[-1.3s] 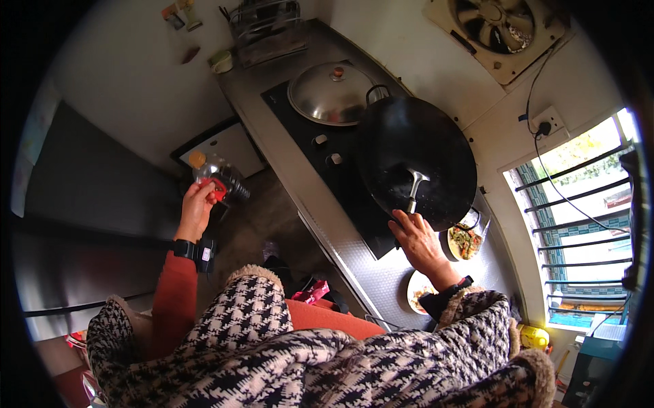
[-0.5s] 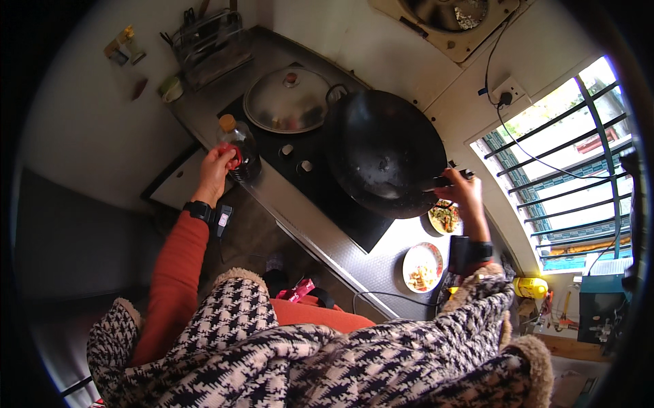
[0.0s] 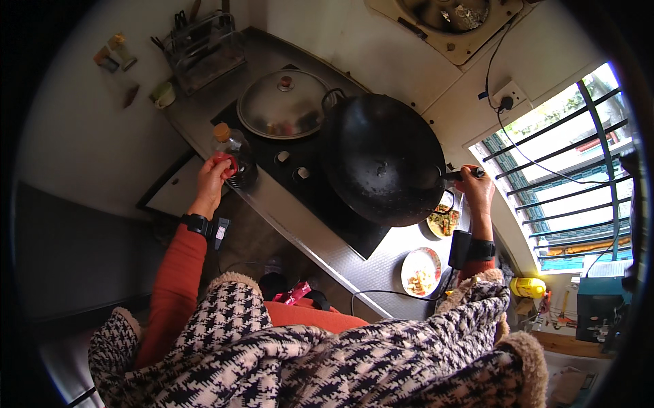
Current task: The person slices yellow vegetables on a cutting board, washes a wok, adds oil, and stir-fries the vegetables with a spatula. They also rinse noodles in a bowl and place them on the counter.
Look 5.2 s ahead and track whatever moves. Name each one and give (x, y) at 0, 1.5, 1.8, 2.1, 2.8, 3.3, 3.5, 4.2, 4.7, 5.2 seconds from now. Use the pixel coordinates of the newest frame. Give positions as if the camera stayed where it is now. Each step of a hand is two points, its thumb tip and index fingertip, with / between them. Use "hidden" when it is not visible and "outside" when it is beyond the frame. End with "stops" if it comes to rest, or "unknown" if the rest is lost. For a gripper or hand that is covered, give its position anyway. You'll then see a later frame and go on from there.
metal spatula: (445, 176) (326, 224) (412, 191) (415, 204) (434, 199) (415, 192) (400, 209) (381, 195) stops
orange bottle cap: (222, 132) (239, 135) stops
left hand: (228, 161)/(227, 157) (200, 172)/(195, 161) (302, 174)/(311, 167) (343, 212)/(353, 204) (238, 255)/(238, 252) (254, 246)/(258, 241) (277, 252)/(280, 249) (273, 255)/(275, 255) (292, 244)/(293, 245) (328, 295)/(321, 302)
right hand: (464, 168)/(463, 168) (365, 261)/(359, 252) (435, 241)/(440, 231) (425, 234)/(430, 225) (462, 199)/(458, 199) (420, 228)/(421, 216) (411, 255)/(409, 232) (411, 311)/(408, 308) (383, 344)/(382, 339) (399, 384)/(397, 378)

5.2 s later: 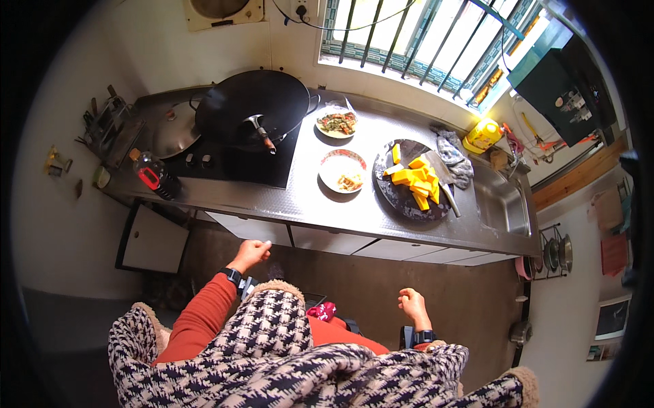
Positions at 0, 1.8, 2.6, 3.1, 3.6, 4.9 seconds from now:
grey cloth: (456, 161) (456, 161) (456, 161) (456, 161) (456, 161) (453, 146)
left hand: (269, 243)/(268, 253) (116, 60)/(146, 36) unknown
right hand: (405, 297)/(400, 293) (421, 199)/(419, 198) unknown

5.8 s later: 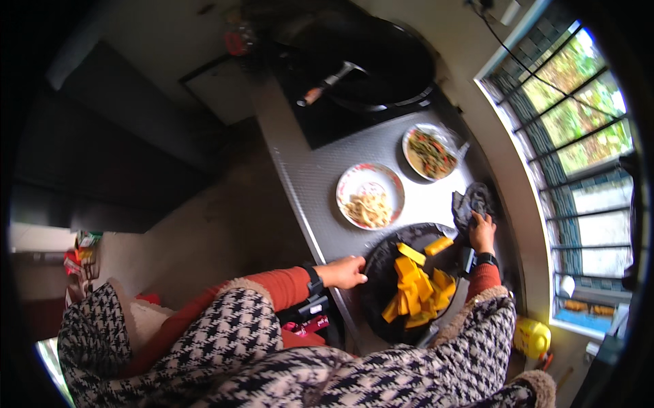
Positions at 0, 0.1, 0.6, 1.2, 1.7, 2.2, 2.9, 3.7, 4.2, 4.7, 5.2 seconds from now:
grey cloth: (472, 207) (478, 221) (485, 276) (462, 331) (432, 382) (442, 386) (468, 219) (386, 151) (386, 111) (315, 141) (382, 142)
round black cutting board: (414, 284) (414, 284) (414, 284) (414, 284) (420, 288) (432, 292) (442, 223) stops
red-rimmed bowl of noodles: (370, 197) (370, 197) (370, 197) (370, 197) (370, 197) (370, 197) (372, 184) (269, 147) (259, 145) (250, 132) (245, 119)
left hand: (365, 279)/(360, 272) (363, 279)/(358, 272) (360, 273)/(356, 265) (361, 270)/(356, 263) (365, 271)/(363, 267) (381, 288)/(381, 284) (344, 178)/(346, 179) (246, 157)/(251, 154) (238, 160)/(244, 157) (230, 151)/(237, 146) (229, 142)/(236, 137)
right hand: (474, 226)/(474, 212) (479, 242)/(479, 228) (473, 299)/(475, 286) (446, 352)/(453, 343) (439, 391)/(445, 388) (442, 400)/(455, 395) (481, 237)/(487, 225) (370, 156)/(376, 149) (370, 106)/(388, 97) (305, 159)/(302, 150) (377, 157)/(383, 140)

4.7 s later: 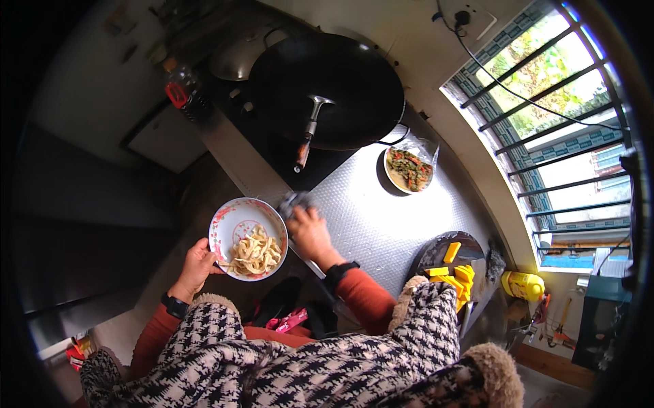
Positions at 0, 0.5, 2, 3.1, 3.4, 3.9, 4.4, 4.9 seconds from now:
oil bottle with red handle: (185, 90) (185, 90) (185, 90) (131, 95) (144, 107) (181, 171) (184, 180) (183, 166)
grey cloth: (296, 206) (368, 193) (439, 351) hidden hidden hidden hidden hidden
red-rimmed bowl of noodles: (248, 240) (250, 238) (411, 254) (291, 226) stops
orange bottle cap: (171, 64) (171, 64) (171, 64) (116, 72) (148, 68) (185, 129) (185, 153) hidden
left hand: (217, 253)/(221, 243) (215, 246)/(220, 238) (324, 217)/(321, 214) (123, 97)/(125, 97) (135, 108)/(137, 106) (162, 170)/(161, 167) (161, 187)/(159, 184) (164, 162)/(163, 162)
right hand: (298, 235)/(292, 225) (372, 215)/(375, 196) (451, 354)/(457, 353) (282, 155)/(279, 129) (171, 109)/(181, 91) (170, 123)/(196, 122) (184, 162)/(194, 146) (254, 152)/(258, 123)

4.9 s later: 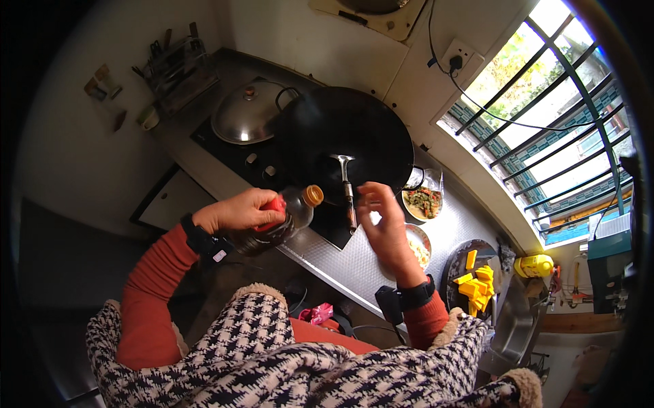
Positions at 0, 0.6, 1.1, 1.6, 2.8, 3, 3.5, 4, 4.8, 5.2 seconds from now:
oil bottle with red handle: (276, 219) (267, 185) (280, 191) (282, 193) (286, 205) (281, 210) (295, 238) (273, 218) (202, 162) (194, 165)
metal spatula: (347, 190) (361, 188) (397, 199) (393, 204) (372, 202) (372, 202) (377, 186) stops
left hand: (284, 218)/(278, 217) (284, 175)/(270, 174) (298, 175)/(281, 176) (306, 175)/(288, 179) (301, 187)/(293, 186) (292, 202)/(285, 201) (311, 235)/(307, 231) (285, 222)/(284, 217) (197, 161)/(200, 162) (182, 161)/(181, 159)
right hand: (360, 212)/(364, 194) (362, 212)/(364, 226) (393, 232)/(392, 243) (392, 237)/(390, 247) (372, 224)/(371, 235) (375, 223)/(379, 236) (331, 196)/(321, 183) (296, 189)/(284, 174) (397, 218)/(399, 206) (465, 281)/(468, 277)

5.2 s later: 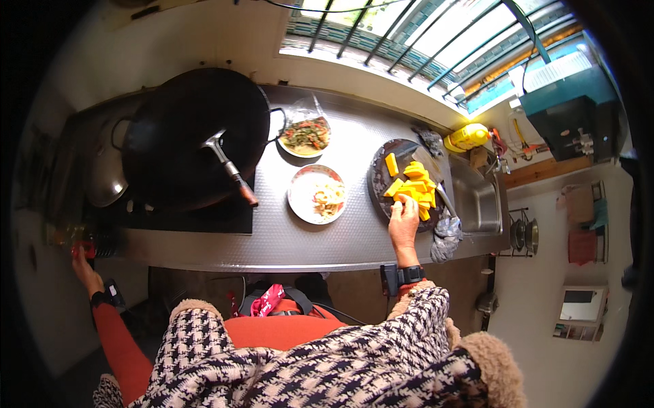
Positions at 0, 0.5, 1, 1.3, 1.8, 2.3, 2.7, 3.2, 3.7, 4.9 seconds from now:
oil bottle with red handle: (90, 244) (83, 229) stops
steel cleaver: (432, 173) (425, 167) (435, 169) (447, 198) (417, 203) (409, 201) (407, 199) (381, 183) (250, 134) (331, 161)
bunch of yellow pumpkin slices: (414, 190) (414, 190) (414, 190) (414, 190) (412, 178) (406, 177) (400, 173) (379, 153) (234, 104) (198, 159)
left hand: (79, 249)/(78, 245) (238, 168)/(233, 149) (398, 205)/(397, 169) (395, 203)/(402, 167) (397, 204)/(404, 167) (392, 195)/(400, 165) unknown
right hand: (398, 203)/(399, 197) (441, 207)/(447, 197) (438, 202)/(443, 199) (435, 236)/(438, 240) (399, 240)/(403, 243) (391, 239)/(396, 241) (391, 239)/(397, 241) (372, 230)/(379, 230) (272, 184)/(277, 181) (337, 217)/(342, 218)

